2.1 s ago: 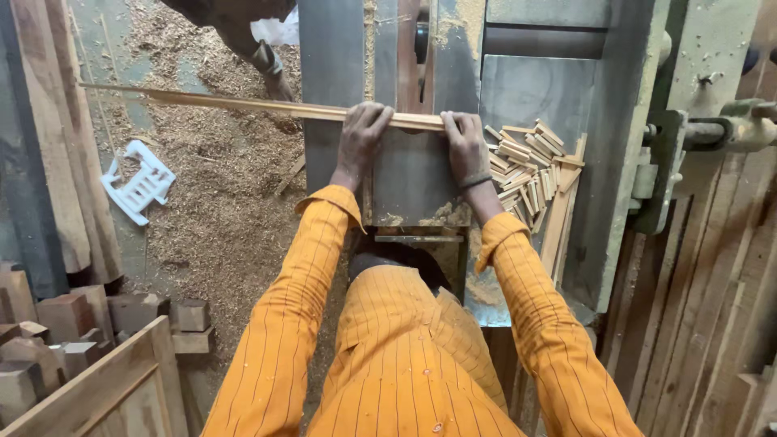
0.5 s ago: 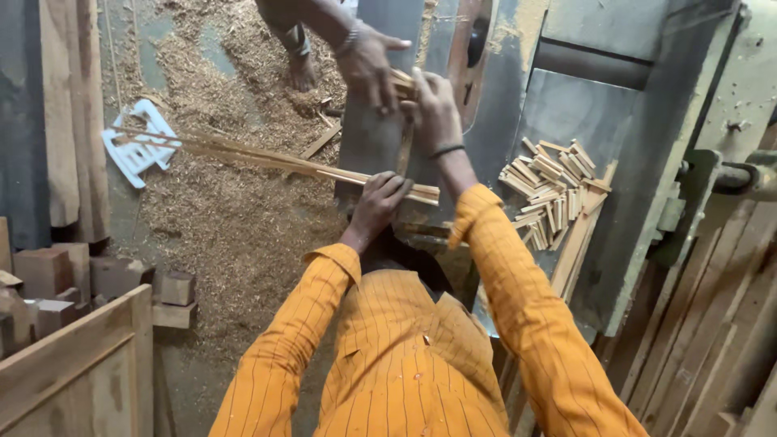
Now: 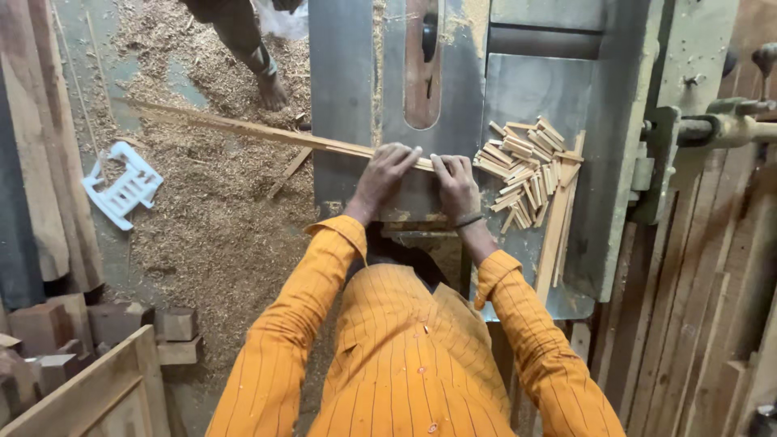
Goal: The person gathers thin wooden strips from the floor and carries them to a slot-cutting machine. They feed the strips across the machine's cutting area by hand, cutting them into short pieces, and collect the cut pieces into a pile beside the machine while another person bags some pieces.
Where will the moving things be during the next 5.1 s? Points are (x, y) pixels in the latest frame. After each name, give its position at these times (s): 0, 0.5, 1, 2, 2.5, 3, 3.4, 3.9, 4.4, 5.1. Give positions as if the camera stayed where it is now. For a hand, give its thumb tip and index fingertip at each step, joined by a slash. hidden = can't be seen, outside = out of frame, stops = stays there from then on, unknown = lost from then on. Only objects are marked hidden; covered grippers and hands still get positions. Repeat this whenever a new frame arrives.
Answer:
bundle of long thin wooden strips: (297, 138) (303, 123) (303, 80) (260, 121) (279, 203) (307, 156) (319, 142) (319, 90) (318, 56) (292, 203)
left hand: (406, 164)/(420, 143) (389, 138)/(392, 118) (397, 86)/(399, 67) (371, 123)/(372, 110) (374, 213)/(383, 194) (411, 176)/(414, 156) (389, 158)/(397, 135) (392, 94)/(400, 79) (397, 51)/(400, 39) (375, 200)/(383, 182)
right hand: (442, 176)/(432, 154) (449, 148)/(443, 131) (456, 95)/(449, 76) (459, 134)/(453, 115) (359, 86)/(351, 56) (433, 182)/(429, 162) (443, 167)/(436, 148) (449, 108)/(443, 89) (453, 72)/(445, 54) (367, 108)/(366, 84)

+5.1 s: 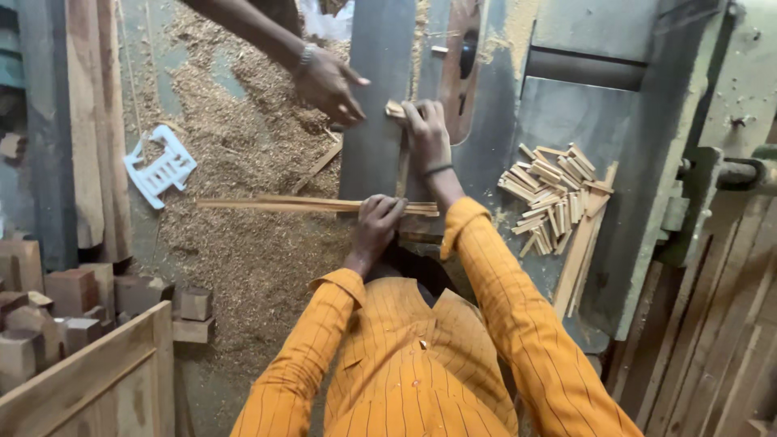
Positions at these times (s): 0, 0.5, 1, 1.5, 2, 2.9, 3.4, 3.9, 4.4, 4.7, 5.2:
bundle of long thin wooden strips: (318, 205) (351, 165) (364, 133) (371, 102) (371, 77) (325, 195) (369, 155) (385, 128) (391, 89) (372, 69) (352, 189)
left hand: (399, 210)/(408, 194) (429, 184)/(441, 166) (420, 146)/(431, 129) (438, 110)/(445, 97) (446, 77)/(449, 65) (408, 197)/(412, 180) (446, 165)/(451, 151) (415, 136)/(420, 121) (426, 85)/(428, 75) (428, 63)/(428, 56) (403, 197)/(406, 183)
right hand: (401, 120)/(403, 98) (459, 186)/(456, 167) (478, 161)/(471, 143) (486, 126)/(482, 107) (492, 101)/(486, 82) (404, 112)/(402, 82) (461, 175)/(460, 155) (481, 152)/(475, 136) (490, 106)/(486, 90) (494, 92)/(490, 75) (424, 137)/(421, 118)

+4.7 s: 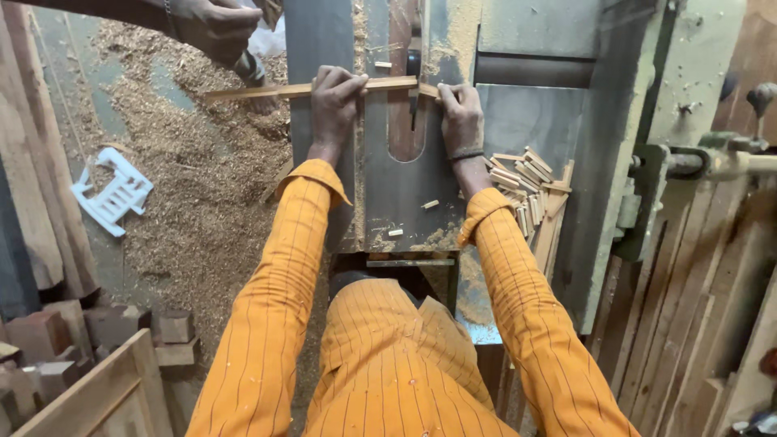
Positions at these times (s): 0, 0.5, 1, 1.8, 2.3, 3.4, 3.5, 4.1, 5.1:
bundle of long thin wooden strips: (316, 89) (311, 215) (328, 186) (356, 110) (358, 111) (346, 211) (343, 203) (366, 153) (335, 176)
left hand: (372, 79)/(372, 72) (365, 217)/(366, 202) (383, 190)/(383, 178) (388, 117)/(390, 102) (380, 118)/(394, 92) (373, 216)/(381, 190) (377, 205)/(384, 181) (370, 153)/(378, 136) (369, 174)/(372, 169)
right hand: (446, 98)/(440, 82) (380, 153)/(373, 136) (410, 179)/(407, 161) (441, 118)/(437, 102) (443, 118)/(436, 101) (355, 144)/(356, 116) (391, 163)/(388, 144) (427, 159)/(420, 148) (419, 157)/(416, 145)

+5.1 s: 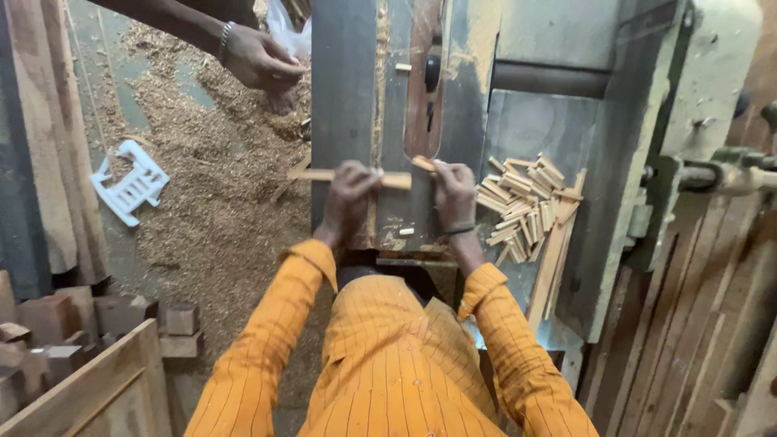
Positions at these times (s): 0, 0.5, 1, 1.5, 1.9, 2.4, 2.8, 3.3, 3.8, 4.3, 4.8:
bundle of long thin wooden strips: (352, 177) (377, 179) (401, 153) (408, 112) (373, 111) (379, 211) (398, 188) (420, 152) (422, 103) (382, 191) (401, 187)
left hand: (385, 176)/(388, 172) (404, 182)/(410, 167) (401, 156)/(404, 141) (408, 112)/(413, 103) (398, 108)/(401, 99) (382, 212)/(385, 202) (415, 191)/(416, 179) (396, 148)/(398, 141) (392, 99)/(399, 90) (380, 189)/(379, 185) (391, 189)/(394, 177)
right hand: (434, 163)/(432, 151) (420, 185)/(420, 167) (446, 161)/(444, 151) (458, 115)/(453, 104) (462, 116)/(462, 107) (388, 147)/(384, 134) (427, 196)/(420, 179) (457, 155)/(453, 142) (461, 103)/(454, 92) (426, 166)/(427, 151) (418, 175)/(417, 157)

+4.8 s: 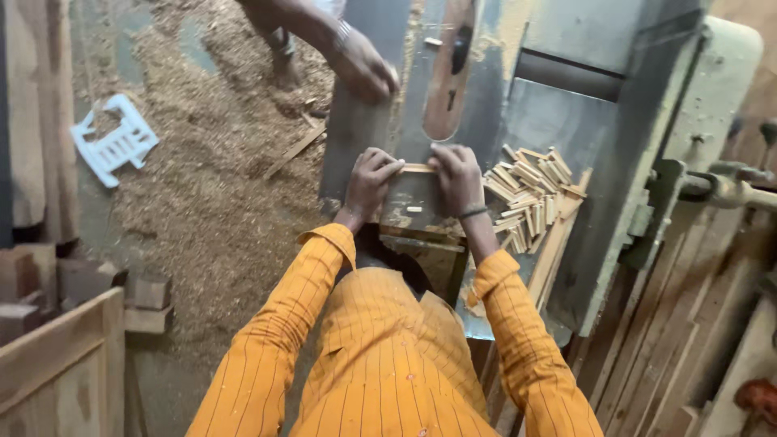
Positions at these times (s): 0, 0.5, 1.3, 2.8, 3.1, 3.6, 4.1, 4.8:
bundle of long thin wooden strips: (413, 168) (444, 121) (376, 122) hidden hidden hidden hidden hidden
left hand: (403, 168)/(408, 156) (429, 113)/(430, 106) (372, 117)/(371, 108) (495, 194)/(558, 154) (482, 207)/(533, 170) (485, 209)/(521, 169) (448, 202)/(479, 149) (428, 168)/(442, 151)
right hand: (430, 158)/(432, 140) (466, 123)/(464, 113) (430, 136)/(435, 127) (501, 219)/(561, 218) (490, 220)/(563, 217) (482, 213)/(561, 196) (486, 202)/(539, 176) (442, 170)/(439, 144)

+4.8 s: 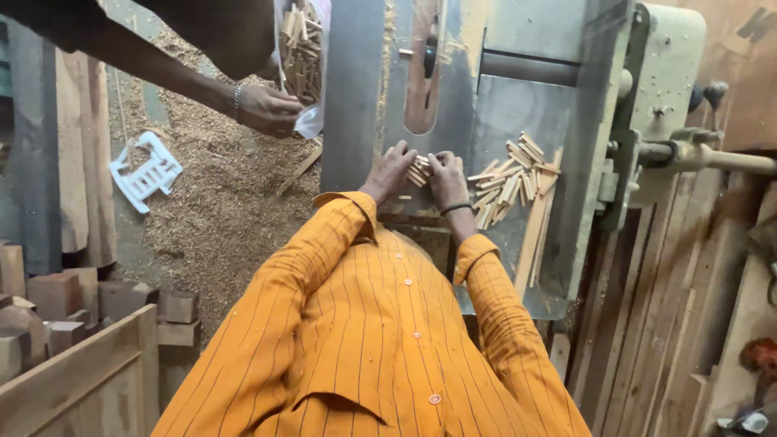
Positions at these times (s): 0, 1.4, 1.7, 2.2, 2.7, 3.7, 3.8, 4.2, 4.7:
pile of short wooden pieces: (510, 178) (518, 182) (515, 182) (421, 166) (365, 129) (397, 100) (397, 100) (397, 100) hidden
left hand: (414, 164)/(423, 147) (478, 211)/(510, 159) (488, 202)/(510, 166) (408, 194)/(415, 142) (356, 152)/(346, 97) (420, 217)/(428, 206) (453, 213)/(468, 198) (518, 177)/(562, 155) (487, 184)/(535, 159)
right hand: (426, 165)/(421, 141) (470, 214)/(531, 180) (469, 206)/(514, 167) (399, 191)/(426, 142) (367, 150)/(393, 107) (491, 256)/(502, 254) (517, 220)/(541, 215) (522, 184)/(547, 168) (492, 189)/(529, 157)

